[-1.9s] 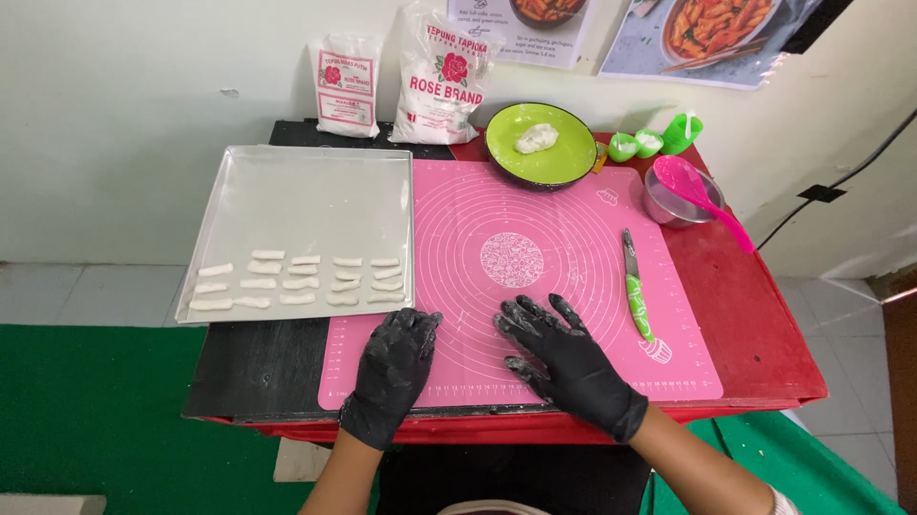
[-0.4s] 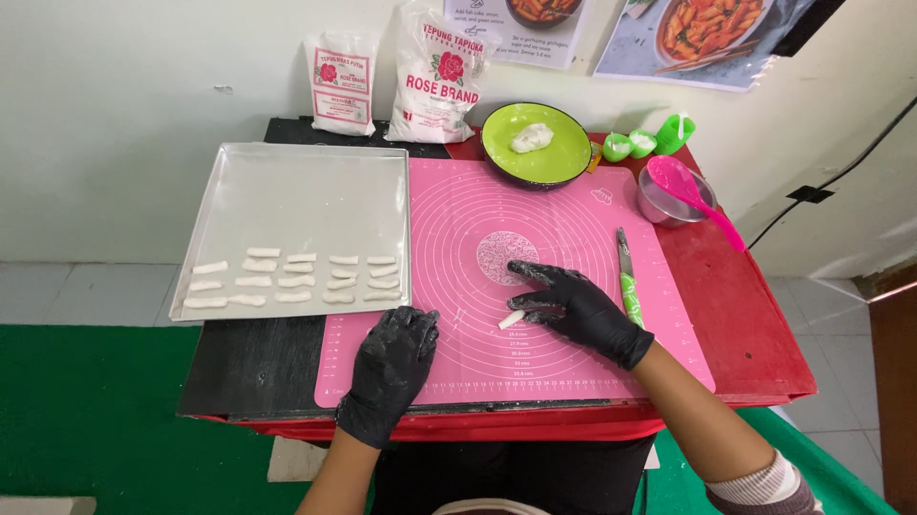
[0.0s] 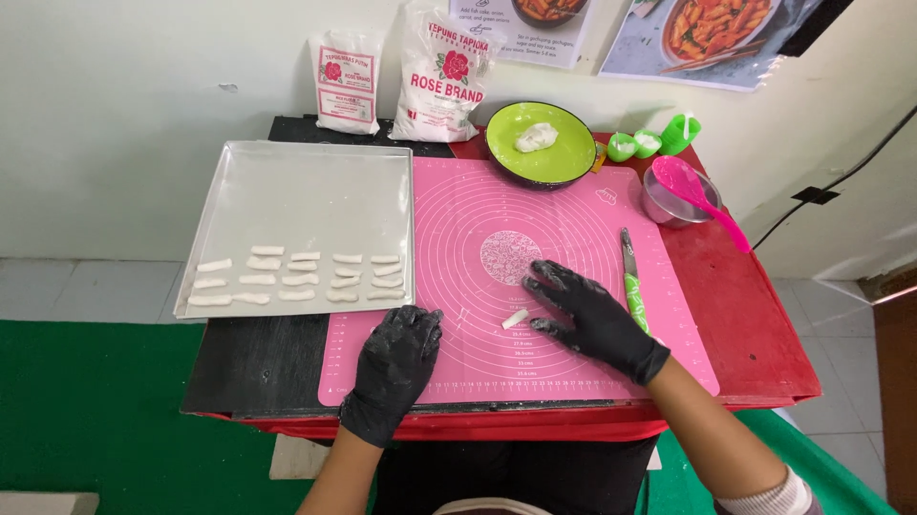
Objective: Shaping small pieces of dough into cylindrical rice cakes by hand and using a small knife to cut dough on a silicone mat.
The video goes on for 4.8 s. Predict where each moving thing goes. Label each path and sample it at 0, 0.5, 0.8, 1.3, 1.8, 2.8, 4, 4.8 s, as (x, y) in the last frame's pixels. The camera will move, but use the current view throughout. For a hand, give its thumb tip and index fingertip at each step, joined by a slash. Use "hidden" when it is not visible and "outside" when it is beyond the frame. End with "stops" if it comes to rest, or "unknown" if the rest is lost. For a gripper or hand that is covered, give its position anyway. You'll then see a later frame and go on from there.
small white dough cylinder: (514, 318) (514, 318) (514, 318) hidden hidden (493, 282) (515, 329) (506, 292)
right hand: (532, 326)/(522, 285) (515, 356)/(520, 296) (519, 356)/(521, 298) (504, 341)/(492, 302) (487, 314)/(476, 267) (499, 264)/(483, 235) (526, 382)/(528, 327) (517, 288)/(506, 255)

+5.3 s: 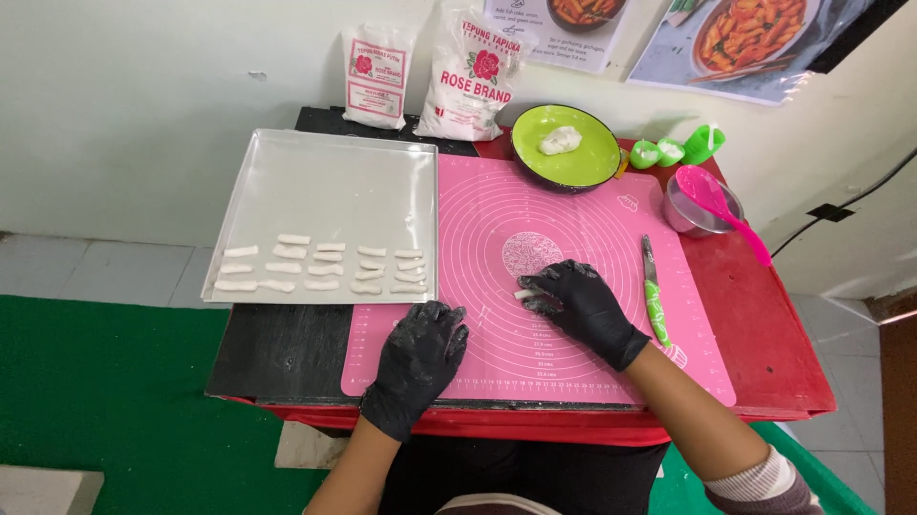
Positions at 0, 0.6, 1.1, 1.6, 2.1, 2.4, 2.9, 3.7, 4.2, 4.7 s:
small white dough cylinder: (524, 293) (525, 286) (502, 244) (294, 209) (253, 226) (254, 232) (247, 237) (254, 237) (248, 233) (248, 233)
left hand: (466, 330)/(462, 310) (464, 329)/(460, 309) (465, 325)/(462, 304) (449, 320)/(453, 318) (450, 321)/(451, 298) stops
right hand: (527, 309)/(521, 286) (519, 298)/(516, 278) (509, 249)/(503, 242) (305, 215)/(288, 203) (252, 228)/(245, 223) (263, 225)/(251, 226) (256, 232)/(251, 233) (264, 222)/(253, 221) (257, 212)/(254, 204) (318, 171)/(309, 157)

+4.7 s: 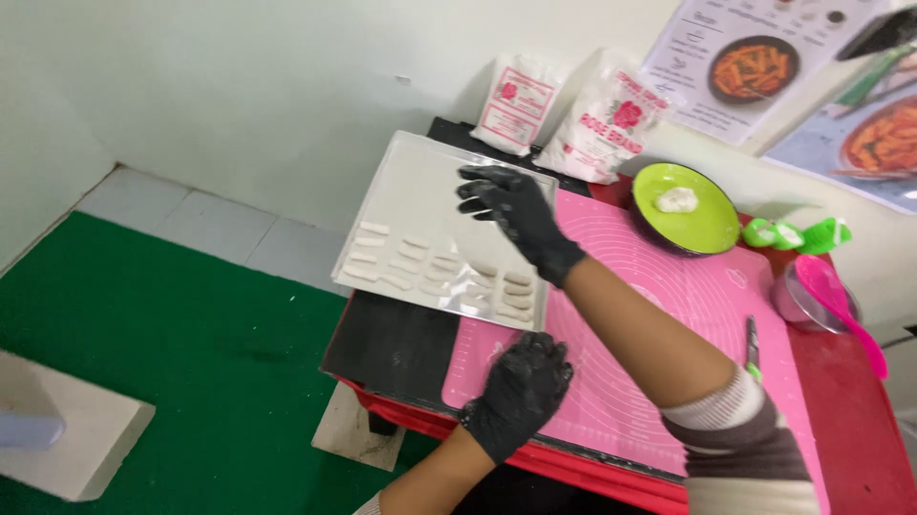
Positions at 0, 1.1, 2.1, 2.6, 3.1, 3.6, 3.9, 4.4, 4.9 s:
hand-sized piece of white dough: hidden hidden hidden hidden hidden hidden (689, 222) (690, 266) (628, 308)
left hand: (566, 362)/(563, 346) (606, 337)/(606, 325) (648, 372)/(666, 366) (647, 376)/(666, 371) (643, 378)/(662, 370) (641, 378)/(660, 372) (636, 342)/(645, 341) (589, 288)/(612, 299) (587, 282)/(612, 296)
right hand: (474, 188)/(462, 172) (735, 209)/(730, 195) (645, 201)/(668, 204) (671, 209)/(685, 212) (683, 211)/(687, 217) (668, 211)/(681, 218) (697, 222)/(694, 188) (694, 263)/(686, 247) (606, 324)/(624, 287)

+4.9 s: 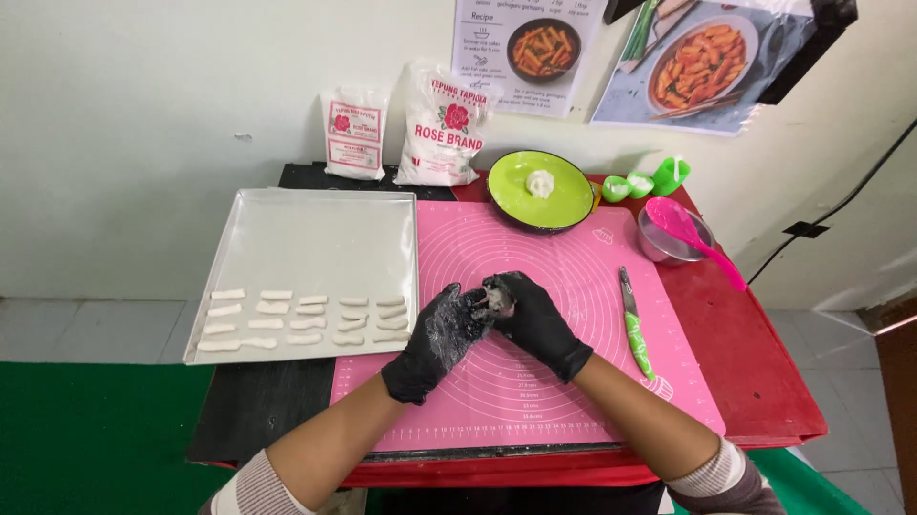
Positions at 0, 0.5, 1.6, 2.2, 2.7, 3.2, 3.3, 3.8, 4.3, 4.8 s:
hand-sized piece of white dough: (497, 298) (501, 287) (487, 285) (473, 290) (475, 290) (481, 288) (480, 295) (480, 292) (479, 285) (472, 280)
left hand: (456, 284)/(485, 289) (450, 277)/(467, 264) (473, 281)/(488, 279) (476, 290)/(475, 286) (475, 289)/(476, 280) (480, 285)/(484, 273) (476, 280)/(483, 276) (472, 278)/(484, 284) (473, 277)/(484, 275) (459, 272)/(474, 271)
right hand: (477, 319)/(487, 279) (498, 289)/(498, 269) (489, 274)/(491, 261) (484, 274)/(480, 269) (491, 277)/(484, 267) (494, 272)/(497, 244) (484, 286)/(488, 251) (492, 285)/(480, 262) (490, 284)/(481, 252) (501, 282)/(484, 253)

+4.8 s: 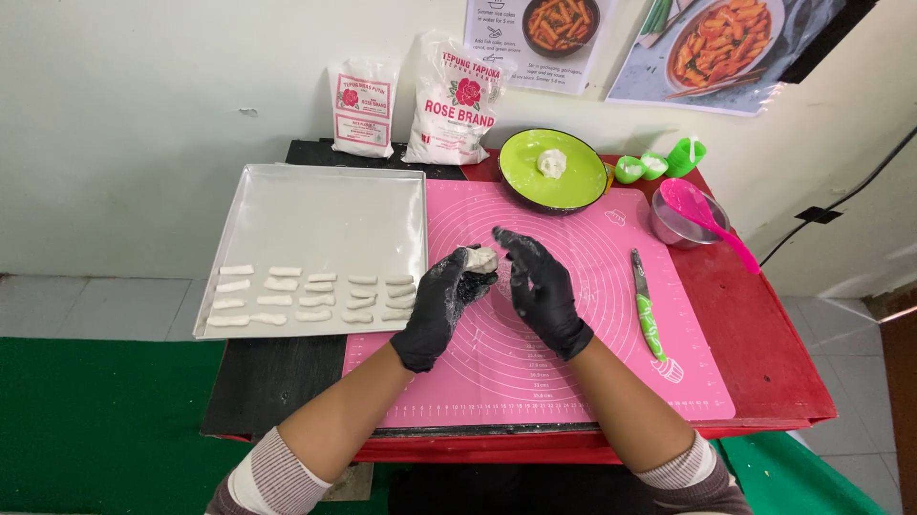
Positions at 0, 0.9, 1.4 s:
right hand: (511, 261)/(494, 232) (513, 278)/(485, 243) (509, 286)/(481, 249)

